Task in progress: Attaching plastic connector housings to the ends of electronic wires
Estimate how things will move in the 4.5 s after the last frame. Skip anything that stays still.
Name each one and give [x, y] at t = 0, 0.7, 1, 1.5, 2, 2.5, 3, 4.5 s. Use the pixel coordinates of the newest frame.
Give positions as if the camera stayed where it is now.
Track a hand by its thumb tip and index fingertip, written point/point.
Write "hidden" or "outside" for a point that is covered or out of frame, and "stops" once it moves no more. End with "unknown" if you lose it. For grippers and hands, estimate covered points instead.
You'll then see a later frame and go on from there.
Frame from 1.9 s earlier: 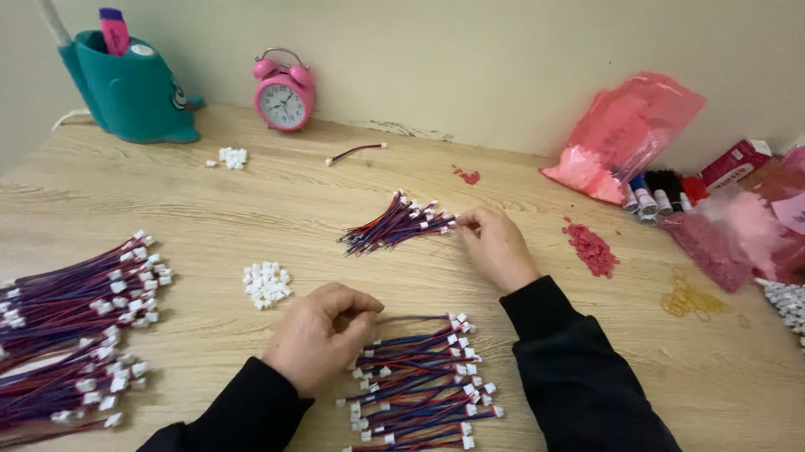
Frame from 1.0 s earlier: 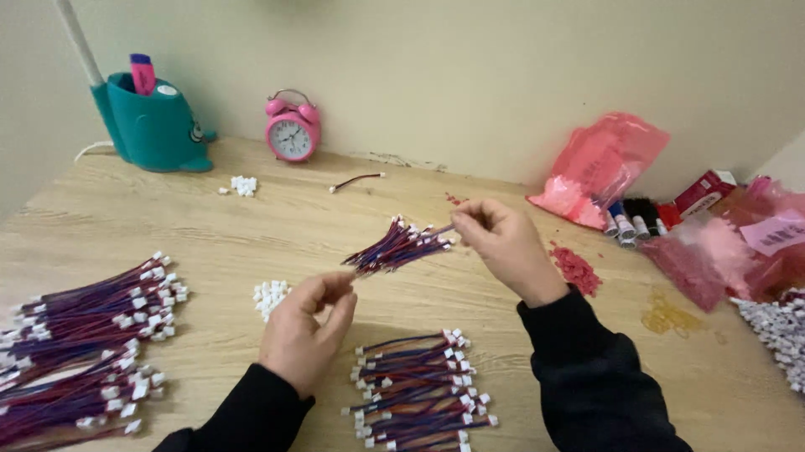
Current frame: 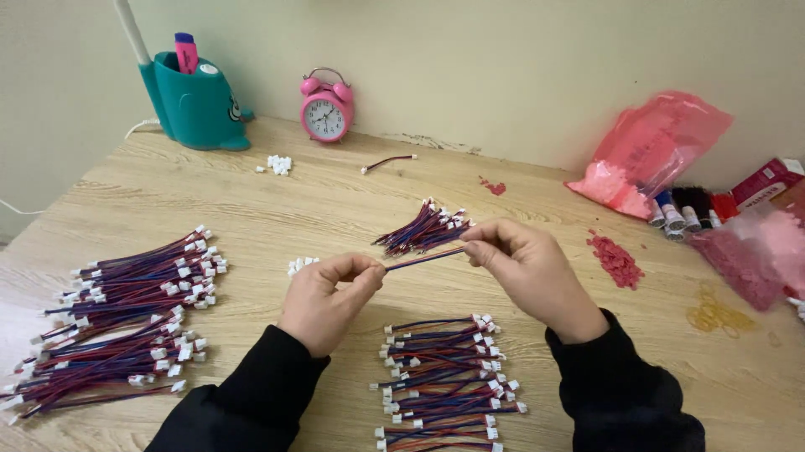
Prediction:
red and blue wire pair: [424, 259] [410, 266] [406, 271] [405, 268] [399, 282] [403, 283] [401, 286] [408, 280]
left hand: [378, 271]/[384, 272] [382, 270]/[386, 260] [390, 272]/[392, 266] [388, 267]/[388, 270] [389, 272]/[390, 279] [337, 257]/[335, 241] [327, 288]/[324, 279] [392, 276]/[398, 271]
right hand: [469, 245]/[461, 236] [422, 261]/[419, 272] [419, 269]/[419, 279] [415, 265]/[405, 264] [406, 274]/[405, 279] [411, 281]/[412, 289] [410, 281]/[407, 288] [413, 276]/[416, 282]

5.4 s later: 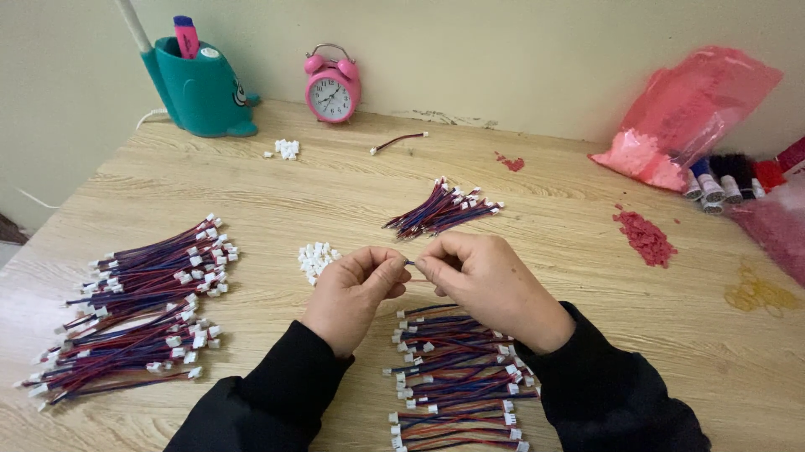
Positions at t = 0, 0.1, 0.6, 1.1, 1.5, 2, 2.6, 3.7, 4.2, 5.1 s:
left hand: [400, 261]/[405, 263] [401, 261]/[406, 263] [403, 263]/[408, 267] [402, 260]/[405, 262] [401, 259]/[405, 261] [402, 259]/[407, 262] [405, 263]/[408, 265] [403, 258]/[405, 259] [382, 248]/[389, 249] [389, 257]/[399, 254]

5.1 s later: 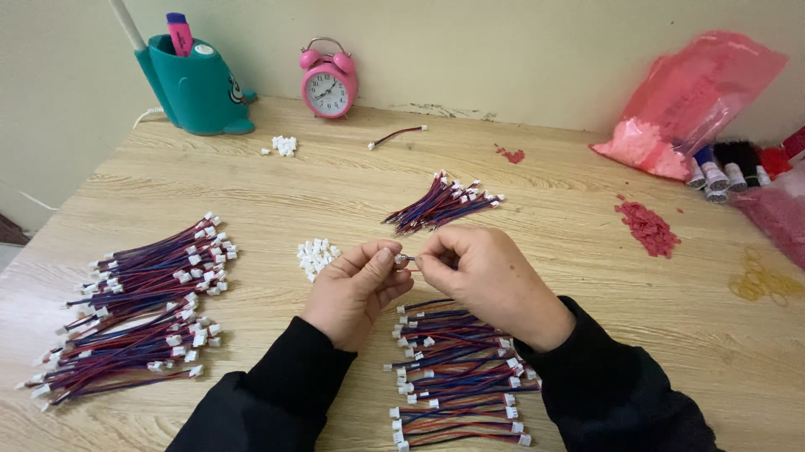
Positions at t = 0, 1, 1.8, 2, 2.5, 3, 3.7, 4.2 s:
red and blue wire pair: [413, 264] [415, 265] [411, 269] [411, 266] [397, 256] [404, 261] stops
left hand: [388, 252]/[397, 249] [391, 254]/[399, 250] [396, 258]/[401, 253] [398, 258]/[403, 253] [381, 249]/[384, 240] [385, 253]/[388, 240] stops
right hand: [422, 261]/[423, 270] [424, 263]/[427, 273] [416, 261]/[418, 274] [416, 259]/[416, 273] [400, 266]/[395, 268] [413, 264]/[418, 273] [419, 262]/[425, 273] [408, 262]/[418, 275]

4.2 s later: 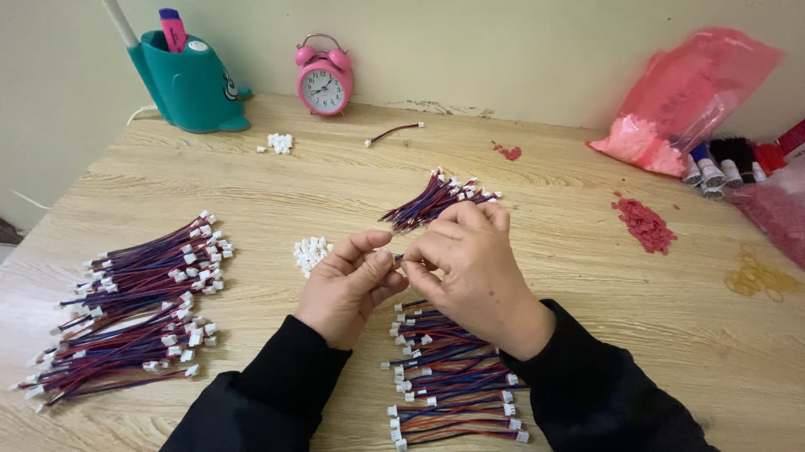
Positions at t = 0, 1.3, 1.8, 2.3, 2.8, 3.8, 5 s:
red and blue wire pair: [400, 259] [423, 303] stops
red and blue wire pair: hidden [451, 215] [436, 218] [446, 218] [435, 216] [429, 255] [407, 255]
left hand: [386, 254]/[388, 240] [415, 288]/[422, 283] [413, 286]/[421, 280] [410, 284]/[417, 273] [391, 253]/[385, 224] [396, 268]/[400, 269] [391, 253]/[395, 259]
right hand: [406, 259]/[416, 272] [495, 205]/[484, 198] [480, 226]/[485, 226] [493, 220]/[489, 218] [474, 221]/[469, 198] [463, 234]/[448, 220] [415, 251]/[404, 246]

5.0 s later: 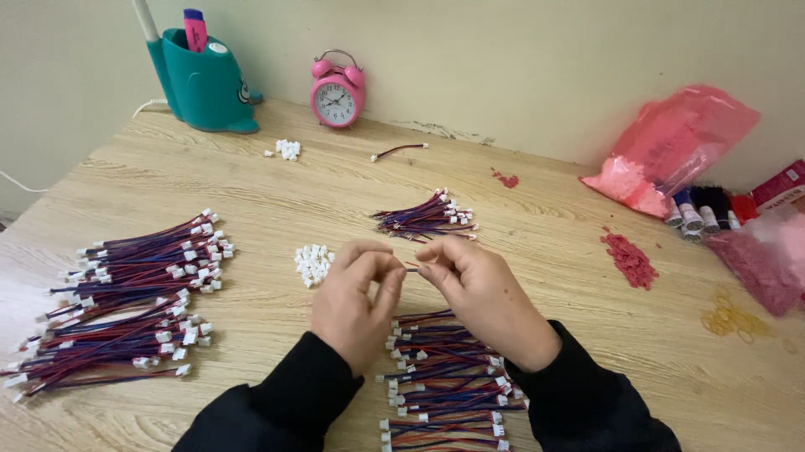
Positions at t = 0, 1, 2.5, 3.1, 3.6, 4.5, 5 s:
red and blue wire pair: [413, 266] [419, 276] [409, 283] [418, 277] [416, 286] [415, 285] [411, 277]
left hand: [397, 263]/[399, 270] [337, 261]/[335, 253] [397, 267]/[411, 264] [387, 260]/[400, 260] [391, 265]/[405, 266] [401, 271]/[409, 267] [400, 270]/[406, 267]
right hand: [422, 262]/[410, 257] [423, 267]/[420, 271] [414, 270]/[409, 277] [425, 265]/[424, 272] [427, 275]/[429, 281] [425, 281]/[427, 290] [418, 276]/[417, 285]

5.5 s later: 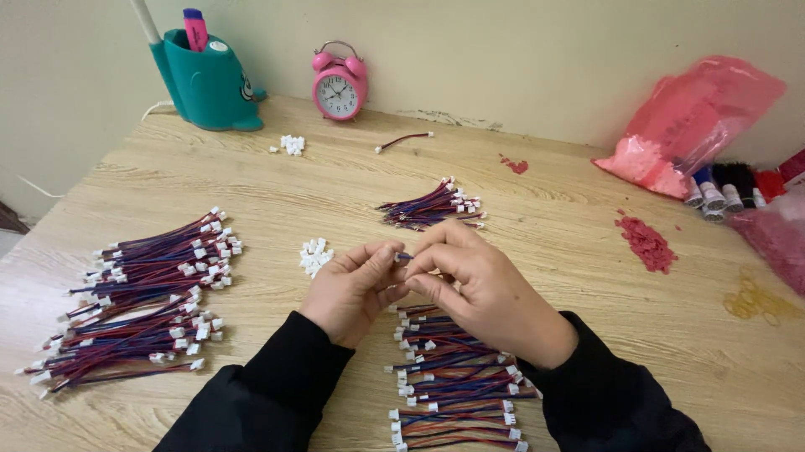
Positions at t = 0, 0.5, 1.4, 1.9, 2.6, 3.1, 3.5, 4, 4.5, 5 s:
red and blue wire pair: [407, 259] [408, 259] [409, 260] [409, 263] [438, 301] stops
red and blue wire pair: [424, 227] [424, 227] [424, 227] [424, 227] [444, 230] [447, 225] [388, 280] [435, 241] [412, 277] [413, 264]
small white connector housing: [399, 257] [397, 260] [399, 262] [404, 265] [395, 311] stops
left hand: [390, 250]/[401, 249] [391, 251]/[397, 240] [393, 254]/[398, 242] [396, 258]/[399, 248] [417, 283]/[421, 277] [400, 250]/[399, 236] [431, 275]/[429, 245] [395, 259]/[399, 260] [410, 279]/[414, 283] [408, 265]/[409, 261]
right hand: [411, 274]/[406, 279] [418, 266]/[421, 270] [420, 261]/[425, 268] [413, 261]/[418, 271] [475, 244]/[480, 237] [502, 207]/[495, 199] [439, 257]/[432, 250] [496, 214]/[487, 219] [419, 276]/[421, 278] [428, 261]/[425, 272]

